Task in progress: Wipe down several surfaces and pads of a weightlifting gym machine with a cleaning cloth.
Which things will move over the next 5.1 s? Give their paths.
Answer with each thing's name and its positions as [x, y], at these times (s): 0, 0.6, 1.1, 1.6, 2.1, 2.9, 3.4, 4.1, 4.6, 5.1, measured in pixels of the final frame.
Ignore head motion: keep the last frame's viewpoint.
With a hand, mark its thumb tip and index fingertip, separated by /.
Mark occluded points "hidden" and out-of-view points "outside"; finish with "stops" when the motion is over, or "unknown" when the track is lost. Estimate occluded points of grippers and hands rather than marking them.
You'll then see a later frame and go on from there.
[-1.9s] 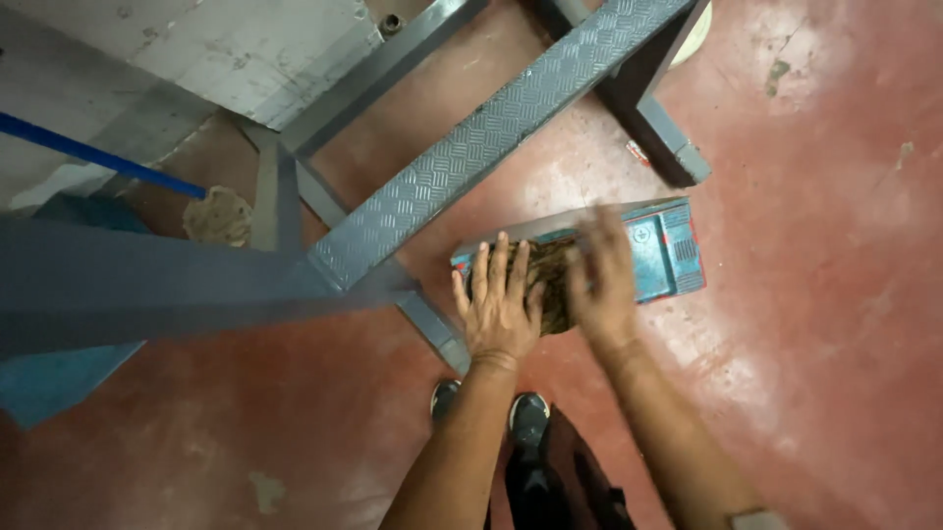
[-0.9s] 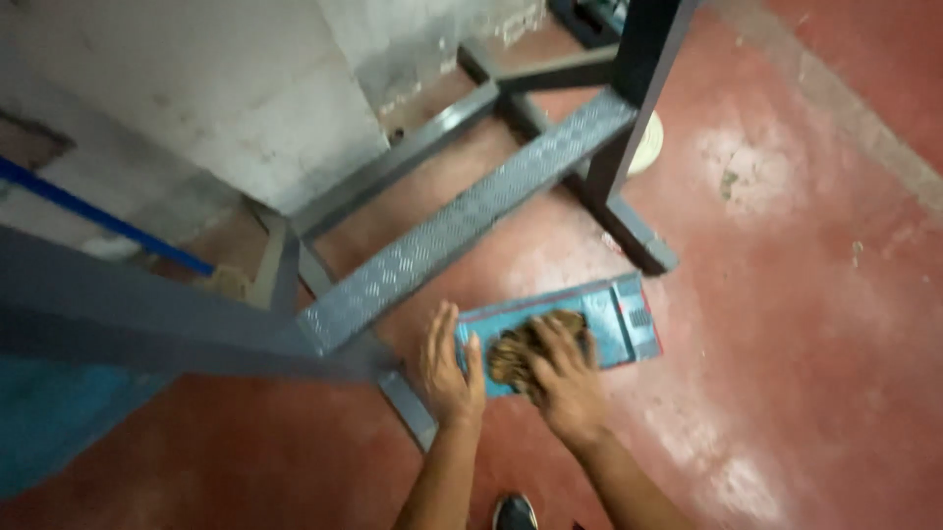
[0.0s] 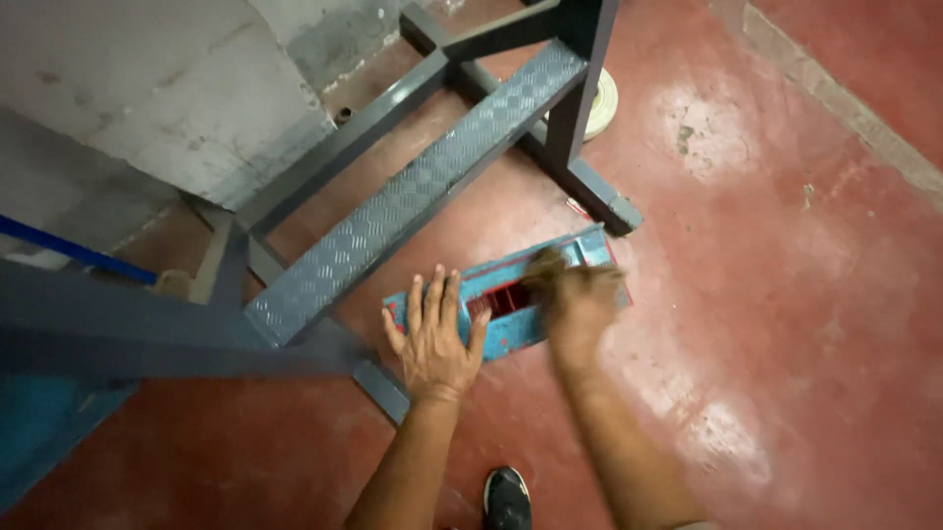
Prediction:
brown striped cleaning cloth: [557, 277] [492, 274] [543, 295] [579, 256] [529, 267] [548, 236] [554, 218] [505, 198] [484, 183] [495, 153]
blue plastic step platform: [508, 299] [508, 299] [508, 299] [508, 299] [519, 290] [542, 269] [560, 255] [546, 303] stops
left hand: [485, 311]/[452, 272] [490, 317]/[453, 269] [492, 314]/[459, 270] [488, 307]/[460, 266] [484, 308]/[465, 272] [510, 290]/[486, 252] [524, 272]/[496, 238] [476, 215]/[449, 186] [469, 225]/[435, 193] [487, 231]/[432, 197]
right hand: [552, 285]/[546, 266] [494, 276]/[490, 257] [536, 311]/[537, 294] [570, 263]/[580, 252] [510, 280]/[504, 249] [531, 256]/[523, 226] [539, 238]/[534, 212] [507, 199]/[509, 186] [478, 206]/[463, 167] [497, 199]/[466, 159]

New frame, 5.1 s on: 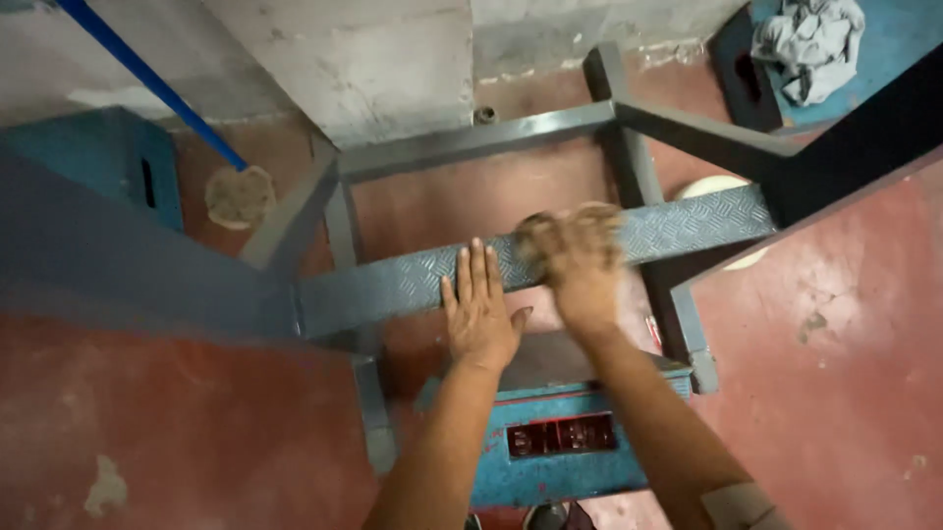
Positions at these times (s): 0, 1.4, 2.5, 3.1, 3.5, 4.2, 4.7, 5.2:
brown striped cleaning cloth: [567, 241] [609, 251] [610, 234] [590, 242] [644, 223] [600, 226] [540, 225] [521, 235]
left hand: [524, 314]/[486, 256] [563, 324]/[531, 251] [558, 307]/[532, 233] [555, 305]/[529, 234] [553, 304]/[529, 229] [555, 299]/[533, 224] [529, 245]/[502, 207] [568, 237]/[546, 194]
right hand: [548, 286]/[537, 234] [569, 270]/[582, 229] [567, 254]/[577, 212] [571, 264]/[579, 223] [601, 230]/[621, 192] [570, 267]/[571, 216] [519, 263]/[509, 215] [580, 208]/[581, 182]

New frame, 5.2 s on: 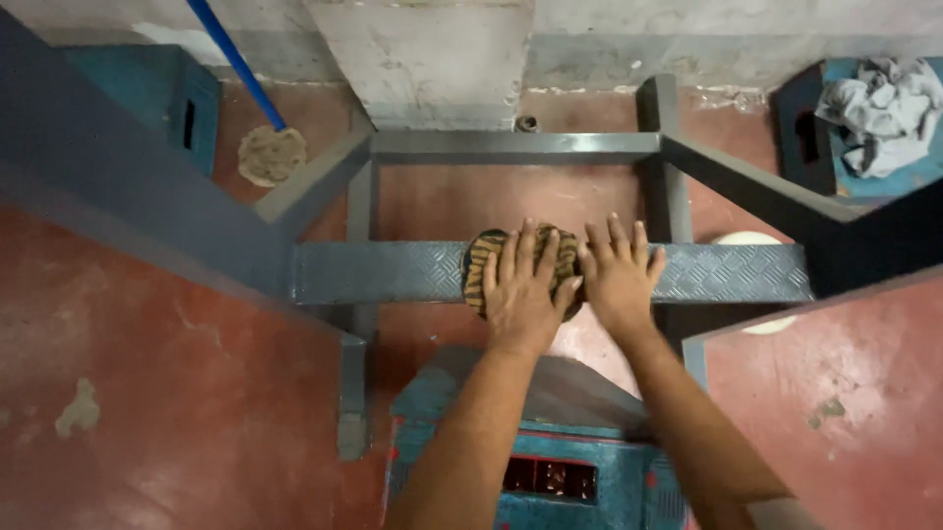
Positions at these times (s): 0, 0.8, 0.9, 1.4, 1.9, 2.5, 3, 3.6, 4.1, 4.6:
brown striped cleaning cloth: [522, 272] [481, 268] [482, 270] [332, 267] [388, 259] [356, 245] [443, 260] [453, 248] [492, 260] [425, 233]
left hand: [573, 281]/[554, 231] [528, 283]/[497, 223] [520, 295]/[502, 230] [376, 295]/[351, 234] [409, 274]/[401, 227] [390, 236]/[381, 204] [438, 226]/[462, 217] [453, 252]/[403, 204] [495, 296]/[461, 225] [383, 235]/[344, 207]
right hand: [591, 251]/[596, 222] [550, 254]/[569, 219] [546, 263]/[560, 223] [451, 295]/[427, 246] [472, 313]/[452, 242] [478, 310]/[462, 242] [465, 304]/[459, 218] [442, 269]/[428, 222] [483, 281]/[472, 232] [417, 231]/[421, 215]

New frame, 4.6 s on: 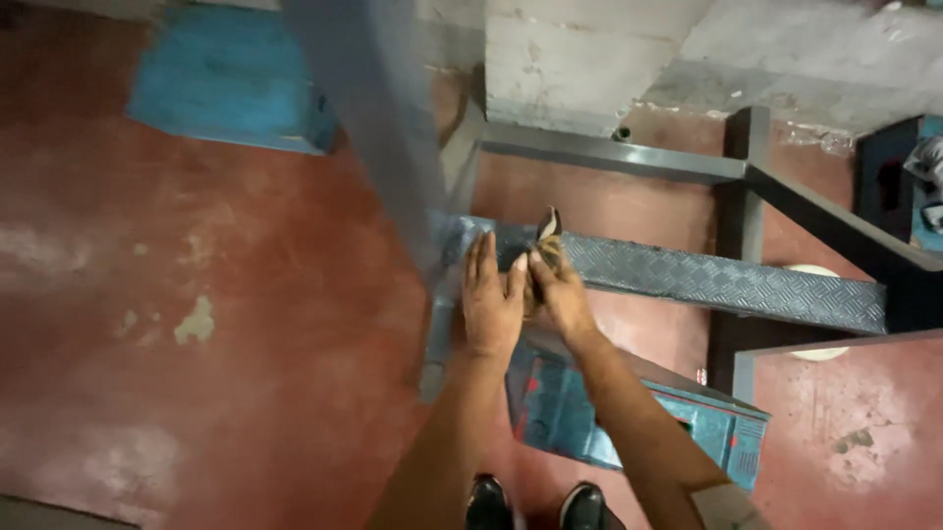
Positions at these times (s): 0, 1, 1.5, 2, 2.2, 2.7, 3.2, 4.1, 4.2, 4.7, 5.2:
brown striped cleaning cloth: [542, 262] [390, 167] [180, 73] outside hidden hidden hidden hidden hidden outside hidden
left hand: [527, 263]/[491, 233] [329, 241]/[274, 166] [3, 265]/outside outside outside unknown
right hand: [537, 259]/[538, 244] [373, 222]/[352, 183] [111, 100]/[129, 57] outside unknown

